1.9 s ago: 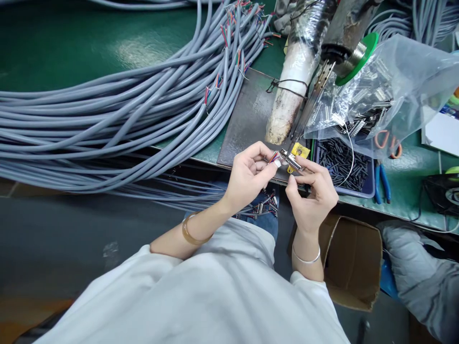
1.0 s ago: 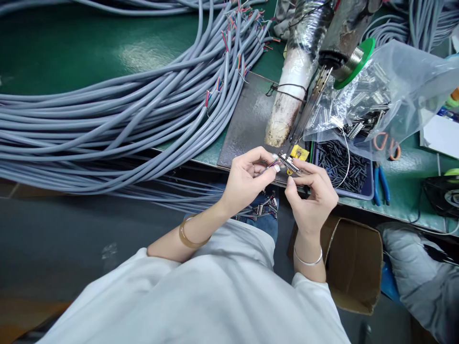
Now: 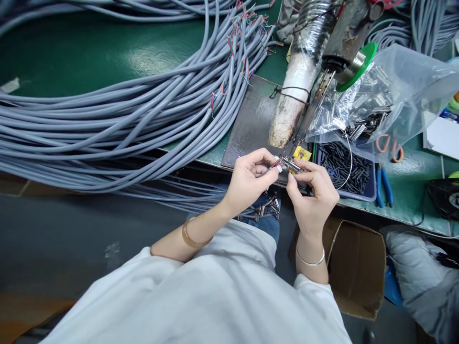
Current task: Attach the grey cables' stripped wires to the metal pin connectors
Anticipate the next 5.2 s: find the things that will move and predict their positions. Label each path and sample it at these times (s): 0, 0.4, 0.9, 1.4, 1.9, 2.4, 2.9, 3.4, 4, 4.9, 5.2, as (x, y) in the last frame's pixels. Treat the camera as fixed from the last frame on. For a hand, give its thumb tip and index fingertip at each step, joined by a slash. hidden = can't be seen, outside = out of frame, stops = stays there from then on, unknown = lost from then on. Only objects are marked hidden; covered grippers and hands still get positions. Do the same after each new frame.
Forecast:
grey cable with stripped coloured wires: (273, 166) (273, 166) (274, 174) (277, 184) (273, 182) (268, 179) (272, 176) (272, 166) (273, 166) (266, 174) (267, 180)
metal pin connector: (290, 164) (290, 165) (293, 176) (292, 183) (287, 182) (282, 181) (287, 172) (289, 162) (288, 165) (288, 164) (290, 174)
left hand: (283, 169)/(275, 171) (284, 170)/(276, 170) (282, 180)/(281, 172) (286, 190)/(278, 184) (282, 187)/(283, 179) (280, 183)/(269, 181) (285, 181)/(274, 180) (284, 166)/(276, 169) (284, 168)/(277, 170) (281, 170)/(279, 172) (281, 181)/(279, 183)
right hand: (291, 176)/(292, 181) (290, 177)/(291, 183) (295, 183)/(297, 189) (300, 189)/(296, 177) (287, 193)/(284, 186) (316, 198)/(321, 196) (291, 186)/(292, 188) (290, 177)/(291, 181) (290, 179)/(291, 186) (288, 177)/(288, 181) (300, 182)/(299, 182)

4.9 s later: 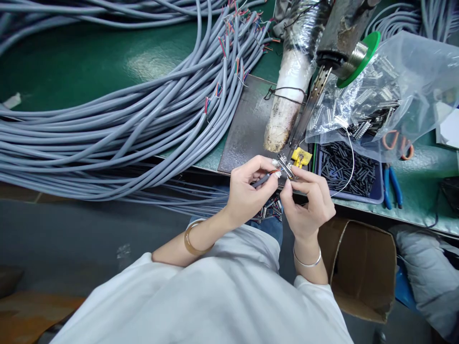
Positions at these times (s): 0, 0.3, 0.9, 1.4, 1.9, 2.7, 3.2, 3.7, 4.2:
grey cable with stripped coloured wires: (263, 179) (265, 185) (265, 194) (267, 190) (274, 201) (275, 201) (278, 202) (271, 198) (274, 208)
metal pin connector: (285, 167) (288, 178) (284, 189) (285, 190) (292, 192) (295, 195) (298, 192) (293, 199) (291, 206)
thin silver solder wire: (354, 162) (361, 166) (360, 176) (350, 176) (349, 176) (345, 174) (346, 173) (349, 184) (341, 177)
left hand: (279, 174)/(277, 176) (280, 186)/(277, 187) (275, 199)/(276, 199) (276, 198)/(269, 187) (280, 209)/(278, 201) (277, 206)/(285, 203) (278, 208)/(286, 203) (279, 209)/(286, 195) (282, 212)/(276, 206)
right hand: (286, 181)/(286, 185) (299, 187)/(298, 187) (291, 197)/(288, 201) (309, 205)/(307, 197) (287, 197)/(284, 200) (289, 201)/(289, 202) (293, 199)/(292, 201) (271, 211)/(268, 206) (290, 209)/(286, 213)

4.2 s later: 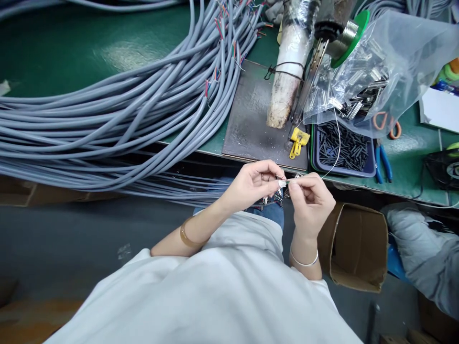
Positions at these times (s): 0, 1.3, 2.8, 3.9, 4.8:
grey cable with stripped coloured wires: (280, 182) (273, 157) (274, 144) (276, 153) (273, 152)
metal pin connector: (295, 179) (284, 152) (287, 143) (286, 154) (287, 146)
thin silver solder wire: (340, 146) (341, 141) (345, 132) (345, 134) (347, 136)
left hand: (288, 183)/(281, 181) (284, 158)/(272, 160) (287, 147)/(274, 149) (288, 156)/(278, 154) (284, 154)/(273, 153)
right hand: (295, 182)/(291, 186) (293, 169)/(295, 171) (294, 157)/(295, 161) (295, 160)/(297, 164) (296, 167)/(299, 166)

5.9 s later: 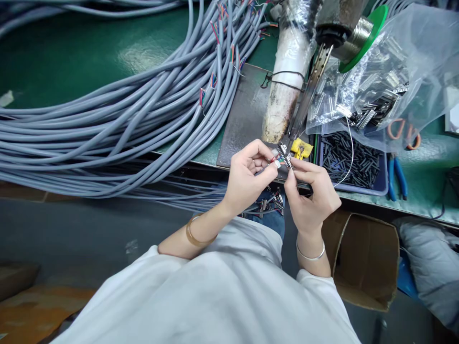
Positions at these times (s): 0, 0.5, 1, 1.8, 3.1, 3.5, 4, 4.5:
grey cable with stripped coloured wires: (272, 161) (266, 167) (272, 164) (266, 197) (270, 190) (271, 186) (272, 166) (271, 163)
metal pin connector: (285, 157) (286, 153) (288, 161) (285, 195) (285, 182) (282, 176) (282, 159) (283, 154)
thin silver solder wire: (353, 151) (353, 150) (350, 151) (344, 162) (351, 164) (349, 161) (348, 154) (352, 149)
left hand: (281, 165)/(272, 164) (282, 163)/(274, 163) (280, 169)/(270, 167) (270, 206)/(282, 216) (273, 201)/(274, 199) (279, 194)/(274, 189) (280, 168)/(272, 169) (281, 162)/(273, 163)
right hand: (289, 173)/(289, 177) (289, 169)/(287, 171) (292, 182)/(295, 186) (292, 189)/(299, 194) (294, 195)/(296, 199) (290, 189)/(290, 193) (287, 178)/(287, 185) (289, 171)/(288, 178)

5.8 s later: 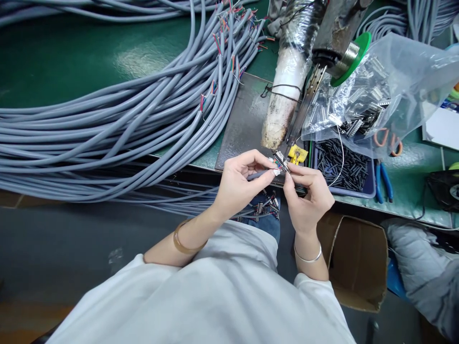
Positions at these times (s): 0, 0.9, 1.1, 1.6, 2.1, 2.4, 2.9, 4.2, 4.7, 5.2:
grey cable with stripped coloured wires: (268, 170) (262, 171) (262, 169) (270, 177) (266, 201) (250, 221) (255, 230) (271, 193) (266, 201) (266, 196)
metal pin connector: (281, 161) (281, 159) (283, 155) (282, 167) (285, 194) (267, 225) (275, 231) (290, 183) (294, 195) (285, 190)
thin silver solder wire: (343, 158) (343, 155) (345, 155) (346, 158) (349, 179) (378, 206) hidden (338, 172) (338, 173) (324, 169)
small black insulating sleeve: hidden hidden hidden hidden hidden hidden (333, 169) (296, 191) (288, 200) hidden
left hand: (280, 172)/(275, 169) (275, 170)/(275, 171) (275, 168)/(276, 170) (278, 180)/(275, 180) (275, 213)/(278, 191) (255, 235)/(258, 224) (260, 235)/(262, 234) (280, 195)/(281, 197) (280, 203)/(282, 193) (279, 194)/(268, 195)
right hand: (287, 177)/(287, 181) (287, 172)/(287, 176) (286, 171)/(285, 175) (294, 179)/(293, 182) (277, 208)/(277, 208) (311, 227)/(308, 226) (334, 169)/(333, 170) (304, 193)/(298, 193) (302, 199)/(304, 184) (294, 198)/(290, 185)

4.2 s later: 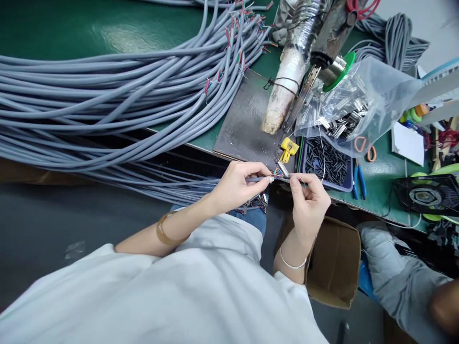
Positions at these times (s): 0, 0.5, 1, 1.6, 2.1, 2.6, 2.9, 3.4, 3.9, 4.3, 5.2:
grey cable with stripped coloured wires: (264, 178) (259, 183) (260, 176) (260, 176) (257, 167) (254, 162) (255, 156) (257, 153) (259, 153) (260, 155) (260, 159)
metal pin connector: (282, 169) (284, 179) (278, 172) (275, 167) (273, 161) (274, 153) (275, 147) (277, 145) (276, 144) (276, 145) (276, 149)
thin silver solder wire: (323, 161) (324, 160) (312, 155) (313, 152) (315, 151) (319, 149) (321, 145) (322, 142) (318, 142) (320, 143) (320, 148)
small black insulating sleeve: (286, 177) (279, 184) hidden hidden hidden hidden hidden hidden hidden hidden hidden
left hand: (272, 179)/(272, 182) (272, 186)/(274, 178) (273, 173)/(262, 176) (270, 177)/(266, 176) (270, 170)/(266, 171) (267, 161)/(265, 163) (267, 155)/(266, 157) (267, 153)/(269, 155) (266, 153)/(269, 157) (266, 155)/(269, 159) (267, 158)/(270, 165)
right hand: (294, 178)/(288, 179) (292, 182)/(294, 170) (285, 180)/(282, 169) (286, 175)/(283, 167) (291, 175)/(291, 164) (284, 170)/(288, 174) (285, 163)/(287, 166) (284, 160)/(286, 162) (280, 158)/(280, 157) (279, 158)/(279, 159) (278, 164)/(278, 164)

